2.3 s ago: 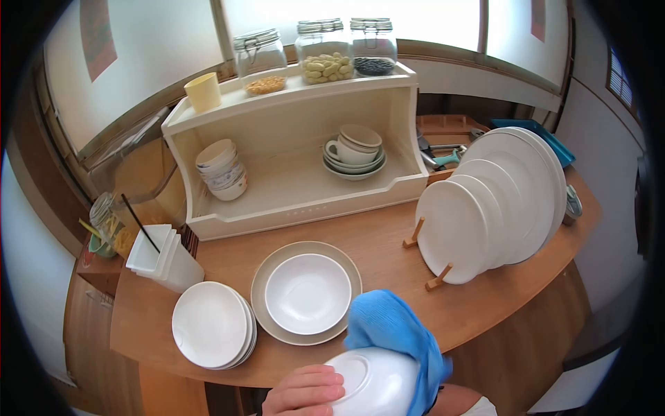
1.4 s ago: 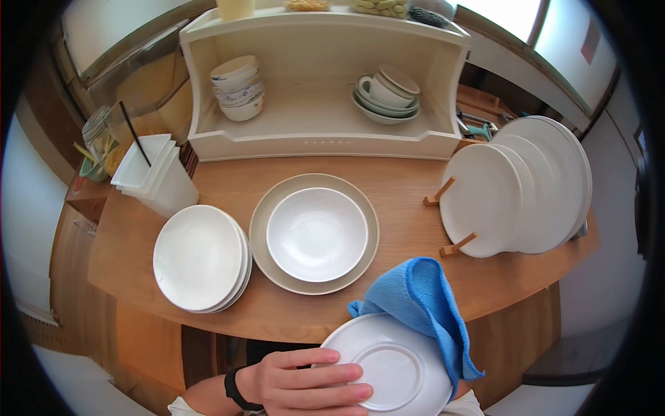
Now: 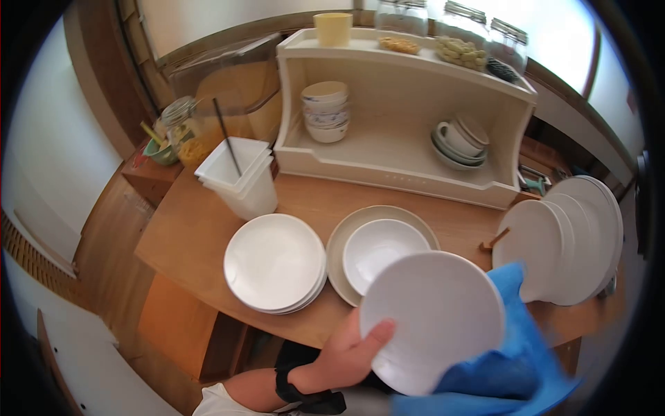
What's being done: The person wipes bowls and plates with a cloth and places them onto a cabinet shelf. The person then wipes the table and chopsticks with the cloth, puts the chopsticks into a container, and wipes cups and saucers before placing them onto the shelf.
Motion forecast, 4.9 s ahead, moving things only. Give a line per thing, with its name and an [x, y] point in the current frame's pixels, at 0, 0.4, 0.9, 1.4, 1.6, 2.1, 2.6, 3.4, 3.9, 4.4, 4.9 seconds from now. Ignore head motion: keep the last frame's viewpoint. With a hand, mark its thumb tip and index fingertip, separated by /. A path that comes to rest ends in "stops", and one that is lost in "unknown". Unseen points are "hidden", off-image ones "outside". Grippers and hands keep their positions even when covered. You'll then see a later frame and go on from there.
blue cloth: hidden hidden [384, 365] [426, 287] [435, 324] [465, 338] [435, 347] [434, 351] [457, 343] [453, 345] [467, 342]
shallow white bowl: [431, 320] [390, 313] [437, 299] [357, 324] [366, 315] [262, 262] [267, 258] stops
shallow white bowl: [380, 250] [380, 250] [380, 250] [380, 250] [380, 250] [380, 250] [380, 250] [380, 250] [380, 250] [401, 264] [418, 285]
left hand: [391, 323]/[399, 302] [414, 327]/[425, 320] [389, 344]/[413, 346] [364, 331]/[386, 324] [366, 323]/[377, 305] [230, 266]/[225, 241] [233, 254]/[232, 235] [229, 247]/[221, 239] [394, 306]/[397, 276] [385, 276]/[386, 245] [393, 280]/[402, 250]

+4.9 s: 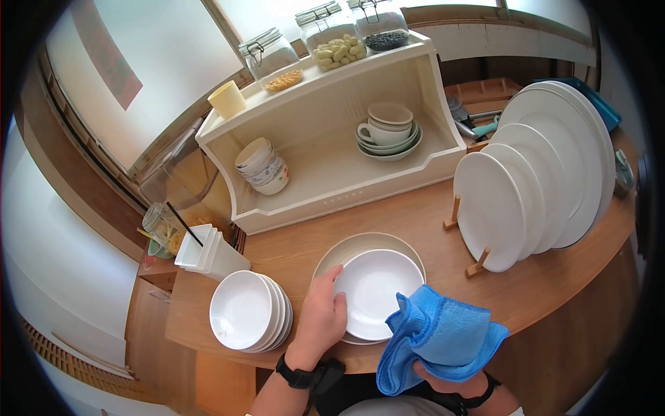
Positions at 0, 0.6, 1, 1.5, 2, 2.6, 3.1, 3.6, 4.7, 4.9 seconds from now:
blue cloth: [439, 338] [412, 351] [360, 325] [330, 338] [337, 347] [380, 319] [394, 331] [416, 334] [468, 338] [453, 323]
shallow white bowl: [376, 293] [328, 379] [349, 379] [344, 387] [351, 389] [374, 382] [368, 390] [358, 390] [368, 388] [374, 388]
left hand: [345, 298]/[341, 268] [320, 381]/[332, 365] outside/[300, 394] outside/[292, 398] outside outside outside outside/[307, 397] outside/[297, 391] outside/[306, 383]
right hand: [408, 369]/[409, 334] [370, 374]/[370, 328] [359, 379]/[364, 300] [348, 357]/[345, 273] [350, 350]/[349, 266] [353, 348]/[353, 272] [345, 342]/[342, 270] [356, 341]/[359, 271] [378, 342]/[387, 282] [390, 341]/[401, 281]

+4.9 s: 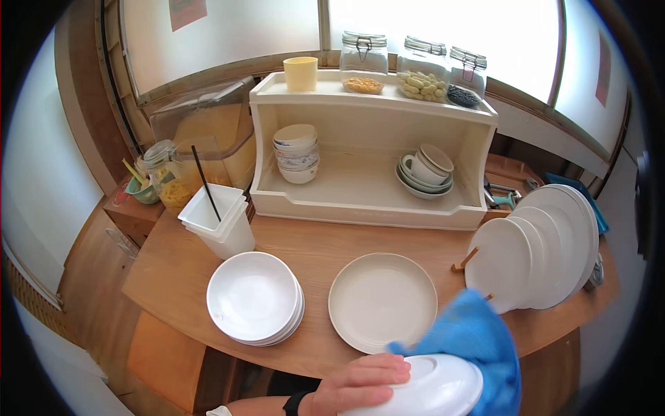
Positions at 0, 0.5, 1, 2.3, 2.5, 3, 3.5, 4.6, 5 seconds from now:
blue cloth: [476, 341] [487, 357] [461, 370] [484, 319] [454, 347] [457, 357] [447, 358] [467, 351] [403, 279]
shallow white bowl: [428, 388] [422, 389] [391, 390] [390, 345] [374, 356] [252, 319] [233, 288] [248, 294] [248, 294]
left hand: outside/[393, 383] outside/[395, 399] outside/[388, 397] [364, 357]/[360, 324] [343, 352]/[345, 337] [208, 323]/[198, 292] [201, 286]/[206, 271] [192, 330]/[186, 310] [355, 354]/[331, 311]
right hand: [418, 352]/[437, 303] [433, 359]/[457, 315] outside/[434, 395] [453, 352]/[444, 339] [393, 396]/[398, 374] [434, 383]/[419, 371] [417, 385]/[418, 367] [425, 371]/[433, 346] [414, 312]/[420, 272]

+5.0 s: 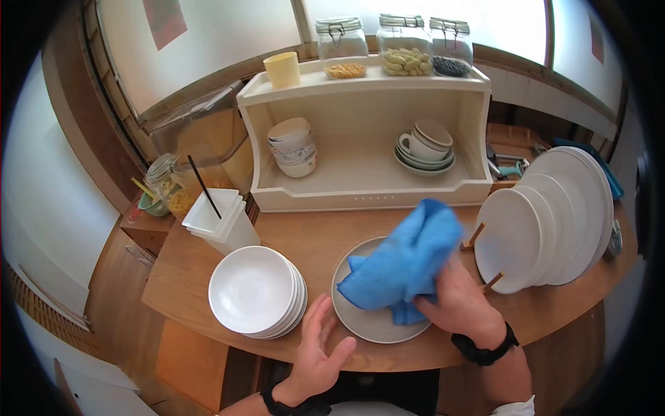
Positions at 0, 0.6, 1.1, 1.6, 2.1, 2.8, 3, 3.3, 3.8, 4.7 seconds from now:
blue cloth: [403, 262] [397, 281] [370, 265] [378, 256] [373, 289] [395, 272] [443, 292] [434, 338] [403, 280] [406, 240]
large beige plate: [380, 302] [387, 302] [377, 307] [370, 295] [352, 294] [363, 310] [350, 303] [372, 315] [364, 293] [365, 316]
left hand: [356, 343]/[330, 300] [356, 305]/[361, 281] [325, 294]/[344, 270] [323, 301]/[338, 274] [309, 309]/[307, 270] [306, 334]/[304, 288] [297, 350]/[289, 302] [320, 398]/[308, 367] [312, 351]/[307, 306] [301, 325]/[308, 292]
right hand: [418, 297]/[420, 253] [411, 316]/[419, 264] [401, 299]/[371, 261] [399, 284]/[384, 250] [399, 313]/[379, 279] [412, 258]/[402, 222] [401, 304]/[424, 261] [376, 329]/[385, 311] [424, 290]/[429, 265] [456, 250]/[473, 189]

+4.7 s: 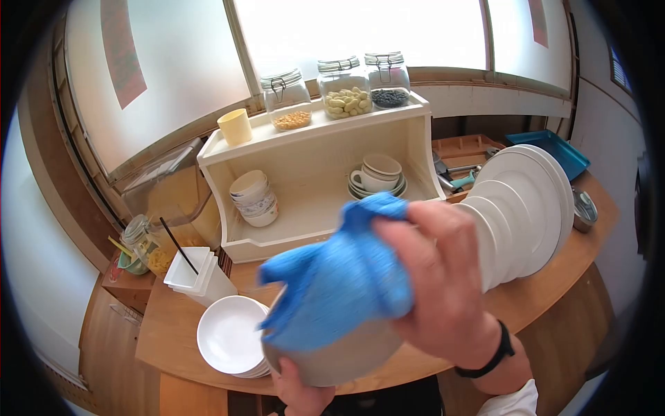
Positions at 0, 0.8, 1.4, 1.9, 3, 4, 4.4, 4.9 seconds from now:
blue cloth: [338, 279] [407, 320] [412, 328] [394, 358] [496, 313] [450, 321] stops
large beige plate: [338, 343] [326, 325] [334, 341] [346, 327] [349, 320] [349, 362] stops
stack of white bowls: [237, 339] [237, 339] [237, 339] [237, 339] [237, 339] [237, 339] [238, 339] [243, 325]
left hand: [282, 358]/[284, 330] [320, 378]/[292, 350] [311, 384]/[301, 355] [287, 366]/[299, 338] [317, 349]/[298, 329] [189, 347]/[207, 337] [193, 344]/[222, 340] [198, 320]/[223, 311]
right hand: [388, 278]/[383, 231] [369, 354]/[369, 335] [392, 360]/[391, 325] [367, 374]/[367, 355] [516, 320]/[515, 298] [244, 310]/[260, 293] [229, 307]/[243, 310] [235, 296]/[256, 303]

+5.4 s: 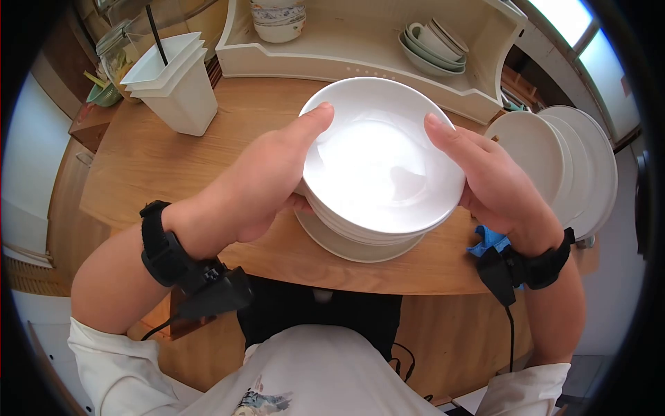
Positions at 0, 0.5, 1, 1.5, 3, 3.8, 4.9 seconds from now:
shallow white bowl: [380, 156] [381, 162] [375, 163] [380, 167] [364, 1] [353, 16] [349, 9]
large beige plate: [359, 248] [359, 248] [359, 248] [359, 248] [359, 35] [350, 47] [349, 41]
stack of white bowls: [378, 170] [380, 172] [375, 171] [378, 173] [363, 17] [351, 28] [350, 21]
left hand: [326, 105]/[344, 143] [335, 119]/[344, 150] [342, 136]/[339, 147] [318, 130]/[296, 107] outside outside/[317, 17] [319, 3]/[309, 23]
right hand: [430, 113]/[404, 139] [426, 130]/[403, 150] [415, 137]/[402, 152] [445, 130]/[431, 140] outside/[389, 17] outside/[373, 25] outside/[382, 30]

